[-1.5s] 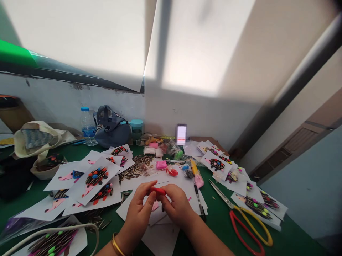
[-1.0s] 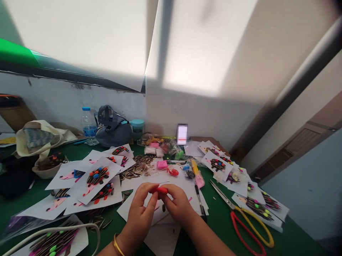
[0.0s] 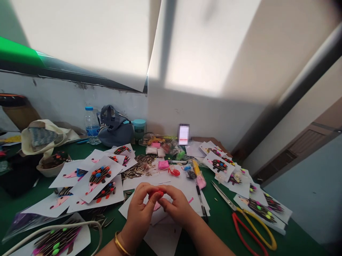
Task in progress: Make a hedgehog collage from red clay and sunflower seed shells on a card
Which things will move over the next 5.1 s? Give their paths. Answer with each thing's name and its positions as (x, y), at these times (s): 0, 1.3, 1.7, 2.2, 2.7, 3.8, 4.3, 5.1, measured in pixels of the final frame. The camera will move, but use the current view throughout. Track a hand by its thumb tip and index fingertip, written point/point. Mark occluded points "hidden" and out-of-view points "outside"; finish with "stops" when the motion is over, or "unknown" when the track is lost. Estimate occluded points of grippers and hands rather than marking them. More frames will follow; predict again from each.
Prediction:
left hand: (158, 193)/(159, 192) (160, 193)/(163, 195) (162, 197)/(165, 195) (160, 193)/(163, 195) (159, 193)/(162, 195) (157, 193)/(159, 184) (158, 195)/(157, 183) (158, 190)/(158, 192)
right hand: (158, 202)/(154, 189) (158, 202)/(159, 200) (160, 200)/(159, 206) (160, 199)/(159, 199) (159, 202)/(159, 199) (161, 198)/(159, 199) (161, 199)/(160, 199) (160, 199)/(160, 195)

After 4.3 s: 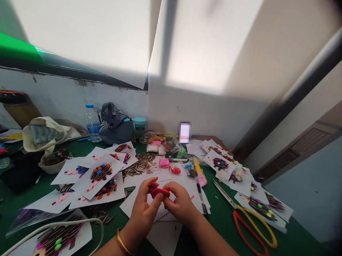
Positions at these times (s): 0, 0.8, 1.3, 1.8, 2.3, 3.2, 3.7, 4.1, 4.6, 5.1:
left hand: (159, 192)/(158, 181) (158, 187)/(159, 189) (164, 194)/(166, 189) (158, 186)/(160, 189) (157, 186)/(157, 187) (157, 186)/(161, 188) (157, 186)/(160, 189) (162, 191)/(164, 192) (163, 190)/(164, 194) (161, 190)/(160, 185)
right hand: (162, 196)/(161, 197) (161, 196)/(160, 193) (164, 195)/(161, 194) (162, 194)/(161, 191) (160, 198)/(160, 191) (161, 196)/(160, 191) (158, 201)/(159, 192) (161, 197)/(161, 195) (166, 190)/(165, 194) (164, 193)/(164, 192)

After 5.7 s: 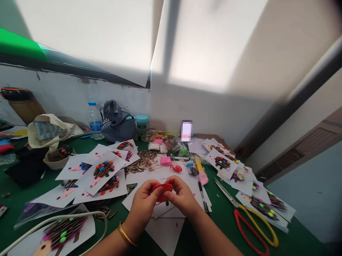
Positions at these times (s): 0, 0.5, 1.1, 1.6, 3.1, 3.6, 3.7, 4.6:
left hand: (163, 186)/(161, 188) (161, 184)/(162, 184) (164, 186)/(163, 182) (163, 186)/(165, 185) (162, 183)/(161, 177) (165, 185)/(164, 184) (164, 184)/(163, 187) (160, 181)/(160, 183)
right hand: (164, 193)/(166, 187) (164, 190)/(165, 186) (166, 186)/(165, 187) (165, 189)/(164, 183) (165, 191)/(166, 179) (166, 193)/(165, 173) (166, 192)/(165, 173) (166, 185)/(165, 178)

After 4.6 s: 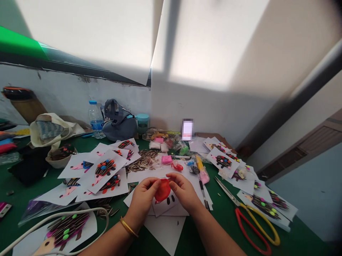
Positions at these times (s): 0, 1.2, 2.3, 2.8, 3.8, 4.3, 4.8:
piece of red clay: (162, 190) (164, 186) (165, 192) (165, 185) (169, 194) (174, 196) (171, 190)
left hand: (161, 180)/(161, 182) (166, 183)/(163, 177) (164, 181)/(164, 178) (166, 184)/(161, 175) (170, 189)/(172, 189) (173, 193)/(174, 190) (172, 193)/(169, 182)
right hand: (167, 184)/(166, 177) (165, 186)/(166, 185) (167, 184)/(166, 186) (167, 182)/(168, 182) (173, 192)/(173, 190) (182, 193)/(179, 190) (176, 191)/(173, 186)

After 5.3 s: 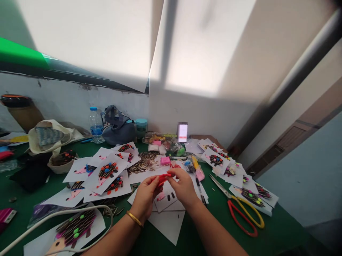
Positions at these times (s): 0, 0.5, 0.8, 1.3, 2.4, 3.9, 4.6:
piece of red clay: (163, 178) (163, 182) (164, 179) (168, 177) (170, 177) (164, 180) (165, 180)
left hand: (161, 176)/(161, 176) (161, 176)/(166, 175) (167, 179)/(165, 178) (162, 176)/(167, 174) (165, 178)/(163, 176) (164, 177)/(166, 176) (168, 182)/(164, 171)
right hand: (168, 176)/(166, 173) (166, 181)/(168, 172) (167, 179)/(166, 176) (168, 180)/(169, 176) (171, 175)/(173, 173) (166, 185)/(165, 181) (166, 179)/(164, 172)

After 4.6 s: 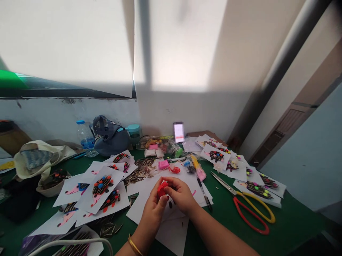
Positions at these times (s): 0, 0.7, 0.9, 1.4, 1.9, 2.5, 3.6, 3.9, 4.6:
piece of red clay: (162, 188) (164, 187) (160, 187) (164, 186) (158, 185) (163, 186) (164, 194) (163, 196) (159, 202)
left hand: (164, 191)/(160, 178) (160, 187)/(165, 184) (159, 186)/(163, 185) (163, 187)/(162, 184) (159, 185)/(162, 182) (162, 186)/(162, 184) (152, 185)/(169, 183) (154, 189)/(165, 177) (138, 185)/(159, 174)
right hand: (163, 188)/(161, 180) (163, 191)/(163, 183) (163, 197)/(157, 185) (164, 186)/(161, 186) (160, 199)/(155, 184) (164, 186)/(161, 185) (158, 201)/(158, 177) (140, 247)/(136, 200) (153, 220)/(147, 190)

